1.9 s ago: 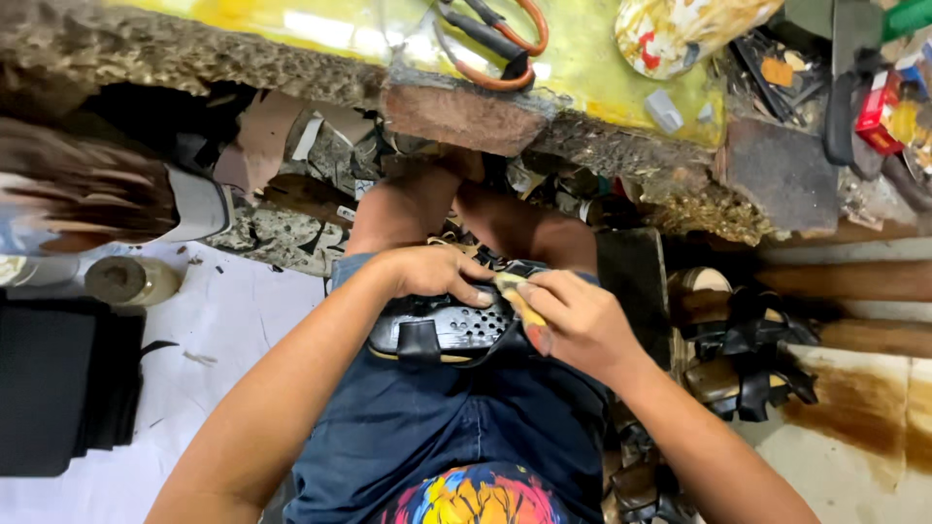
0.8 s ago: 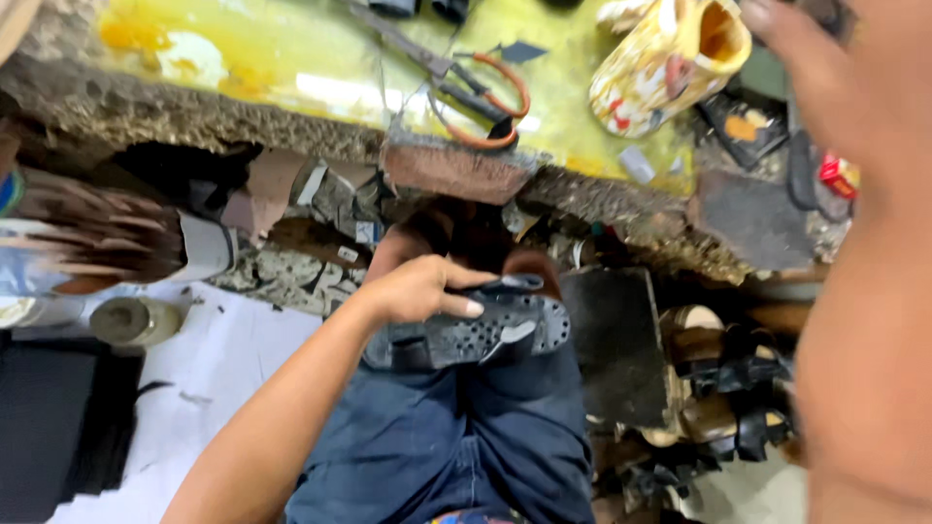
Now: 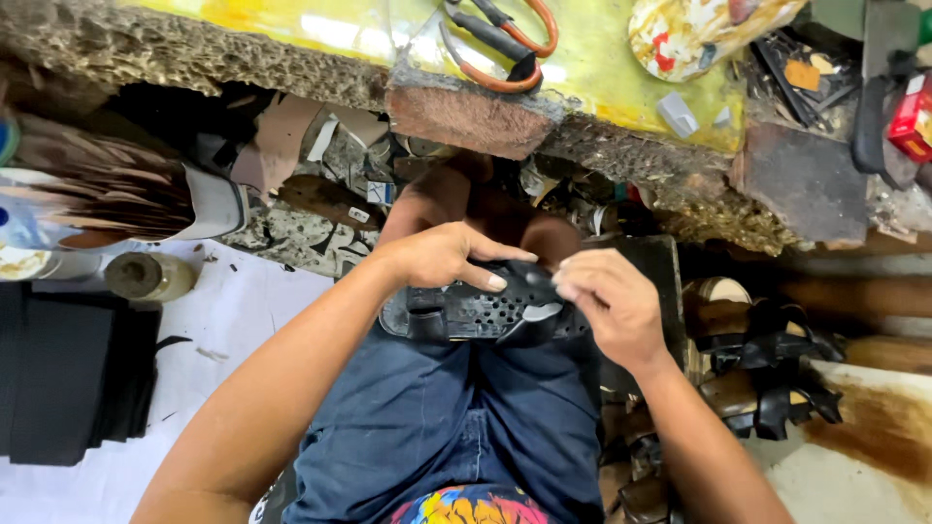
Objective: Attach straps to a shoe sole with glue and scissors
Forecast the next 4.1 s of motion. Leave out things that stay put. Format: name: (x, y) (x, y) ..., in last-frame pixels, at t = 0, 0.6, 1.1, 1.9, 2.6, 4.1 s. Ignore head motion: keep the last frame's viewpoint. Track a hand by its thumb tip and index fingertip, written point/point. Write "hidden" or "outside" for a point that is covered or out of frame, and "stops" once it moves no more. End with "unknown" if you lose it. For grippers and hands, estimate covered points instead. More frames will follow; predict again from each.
black sandal with straps and perforated sole: (484, 306) (501, 325) (510, 325) (494, 305) (501, 312) (510, 323)
left hand: (514, 293)/(534, 257) (551, 287)/(539, 274) (537, 312)/(527, 279) (455, 264)/(465, 264) (498, 339)/(483, 223) (513, 322)/(502, 251)
right hand: (562, 279)/(558, 280) (570, 324)/(568, 312) (551, 321)/(566, 261) (521, 318)/(580, 244) (525, 335)/(574, 243) (507, 42)/(512, 2)

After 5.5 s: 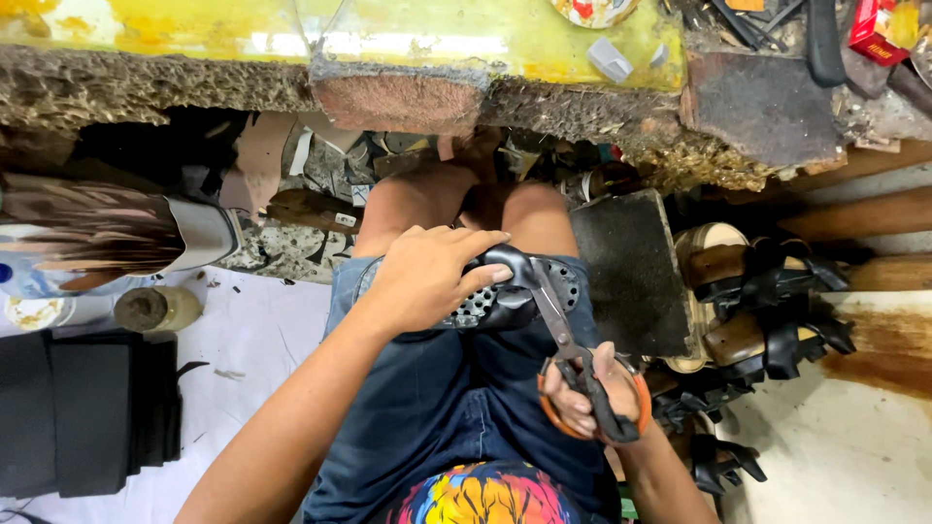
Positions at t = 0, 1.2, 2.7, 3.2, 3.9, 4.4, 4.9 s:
black sandal with straps and perforated sole: (473, 294) (525, 272) (527, 263) (536, 278) (536, 288) (541, 294) (544, 295)
orange-handled scissors: (574, 358) (600, 296) (543, 383) (527, 357) (534, 365) stops
left hand: (506, 271)/(507, 236) (480, 263)/(473, 231) (474, 238)/(480, 228) (471, 269)/(479, 246) (460, 283)/(479, 254) (459, 291)/(482, 262) (458, 302)/(480, 271)
right hand: (607, 347)/(550, 389) (608, 339)/(644, 308) (583, 375)/(511, 407) (564, 340)/(499, 384) (576, 351)/(507, 398) (577, 354)/(510, 403) (570, 353)/(510, 403)

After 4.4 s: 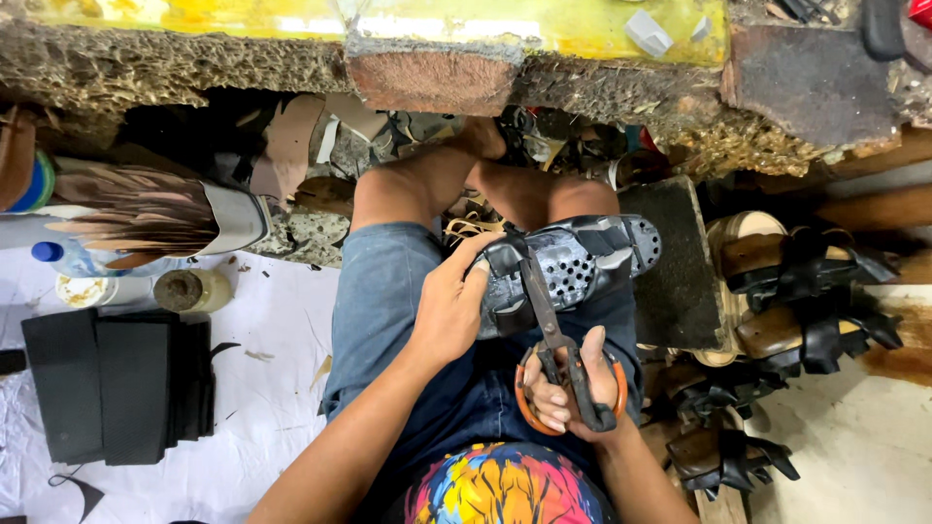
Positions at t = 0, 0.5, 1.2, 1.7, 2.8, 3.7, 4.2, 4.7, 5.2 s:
black sandal with straps and perforated sole: (562, 269) (565, 270) (575, 262) (602, 266) (497, 282) (489, 299) (495, 307) stops
orange-handled scissors: (556, 344) (555, 341) (599, 382) (621, 330) (615, 267) (692, 384) (630, 300) (642, 320) (661, 352)
left hand: (480, 266)/(503, 238) (480, 276)/(501, 247) (503, 285)/(511, 239) (551, 296)/(544, 233) (462, 276)/(456, 205) (531, 286)/(516, 278) (537, 295)/(521, 287) (545, 293)/(527, 284) (547, 283)/(532, 276)
right hand: (598, 333)/(529, 380) (590, 332)/(529, 381) (592, 399)/(575, 389) (596, 368)/(648, 336) (579, 278)/(599, 250) (651, 368)/(643, 358) (632, 316)/(628, 342) (648, 332)/(630, 351) (664, 357)/(659, 359)

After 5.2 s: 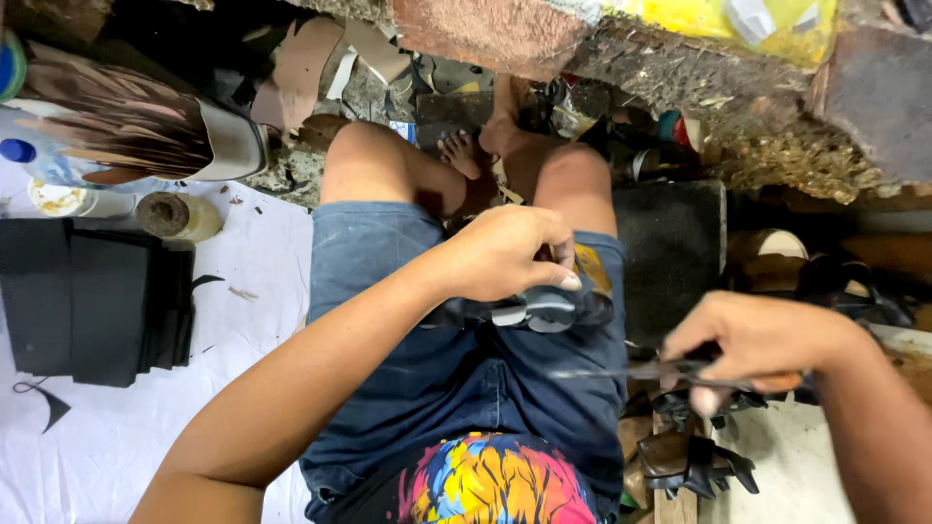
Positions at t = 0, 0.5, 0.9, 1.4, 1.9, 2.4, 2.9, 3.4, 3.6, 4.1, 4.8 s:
black sandal with straps and perforated sole: (513, 295) (510, 261) (494, 258) (505, 278) (519, 293) (503, 294) (504, 296) (496, 283) (506, 279) (512, 256) (578, 224)
orange-handled scissors: (677, 374) (613, 224) (629, 230) (646, 251) (627, 376) (590, 299) (606, 303) (678, 286) (707, 238) (648, 215) (802, 235)
left hand: (573, 284)/(557, 273) (508, 258)/(503, 228) (413, 211)/(409, 142) (471, 241)/(469, 234) (481, 273)/(503, 249) (471, 277)/(500, 249) (476, 283)/(506, 250) (447, 269)/(467, 244) (460, 294)/(461, 253) (456, 282)/(430, 215) (552, 137)/(554, 118)
right hand: (681, 382)/(671, 380) (589, 243)/(600, 230) (597, 243)/(603, 237) (617, 278)/(626, 257) (638, 376)/(623, 375) (582, 306)/(604, 342) (605, 318)/(613, 342) (667, 322)/(645, 320) (644, 294)/(656, 252) (607, 232)/(627, 227) (735, 251)/(763, 255)

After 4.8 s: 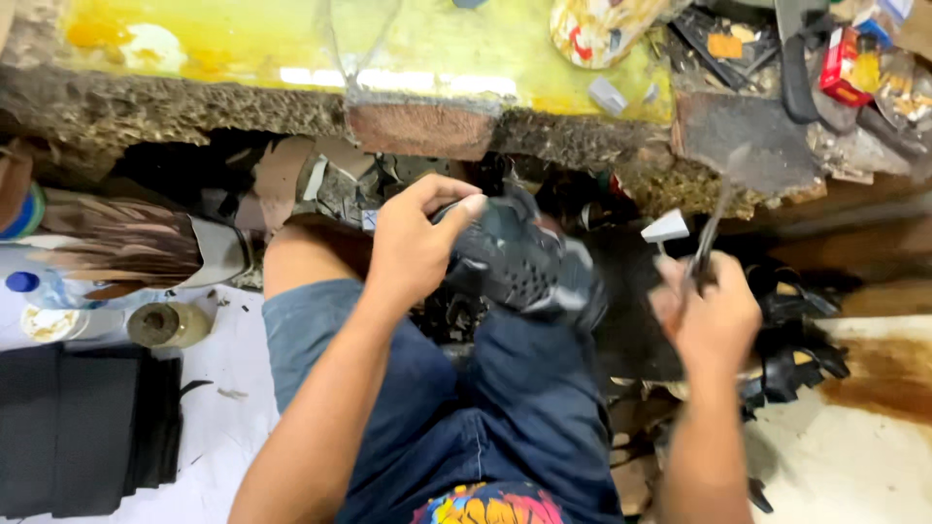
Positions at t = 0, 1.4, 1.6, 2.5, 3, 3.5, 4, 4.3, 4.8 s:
black sandal with straps and perforated sole: (517, 262) (496, 310) (500, 306) (500, 310) (490, 308) (514, 285) (495, 295) (491, 306) (482, 306)
orange-handled scissors: (706, 247) (597, 342) (601, 339) (586, 307) (627, 320) (600, 288) (653, 358) (643, 300) (642, 289)
left hand: (482, 199)/(482, 186) (517, 264)/(524, 259) (520, 268)/(527, 262) (507, 298)/(503, 251) (509, 283)/(498, 247) (540, 281)/(537, 230) (523, 244)/(527, 246) (536, 272)/(536, 273) (537, 276)/(534, 278)
right hand: (661, 269)/(683, 269) (622, 323)/(577, 379) (619, 322)/(573, 374) (577, 345)/(612, 301) (623, 346)/(633, 317) (576, 305)/(581, 302) (656, 371)/(635, 364) (644, 301)/(636, 342) (635, 290)/(662, 331)

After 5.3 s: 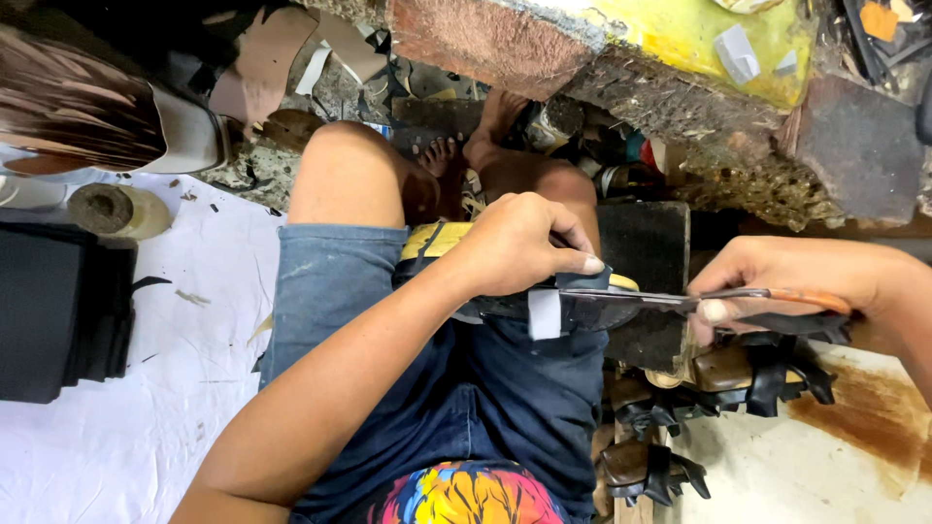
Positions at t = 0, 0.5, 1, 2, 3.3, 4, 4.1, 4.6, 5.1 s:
black sandal with straps and perforated sole: (513, 284) (517, 251) (528, 251) (526, 249) (556, 239) (595, 248) stops
orange-handled scissors: (706, 303) (705, 254) (634, 229) (631, 230) (602, 395) (555, 346) stops
left hand: (594, 266)/(588, 267) (574, 249)/(559, 193) (510, 231)/(513, 214) (566, 225)/(537, 225) (511, 239)/(501, 207) (529, 283)/(518, 252) stops
right hand: (692, 308)/(709, 349) (660, 311)/(657, 289) (590, 240)/(600, 245) (590, 237)/(598, 244) (633, 383)/(558, 392) (595, 347)/(512, 372) (591, 350)/(519, 380) (594, 349)/(516, 380) (585, 348)/(522, 383)

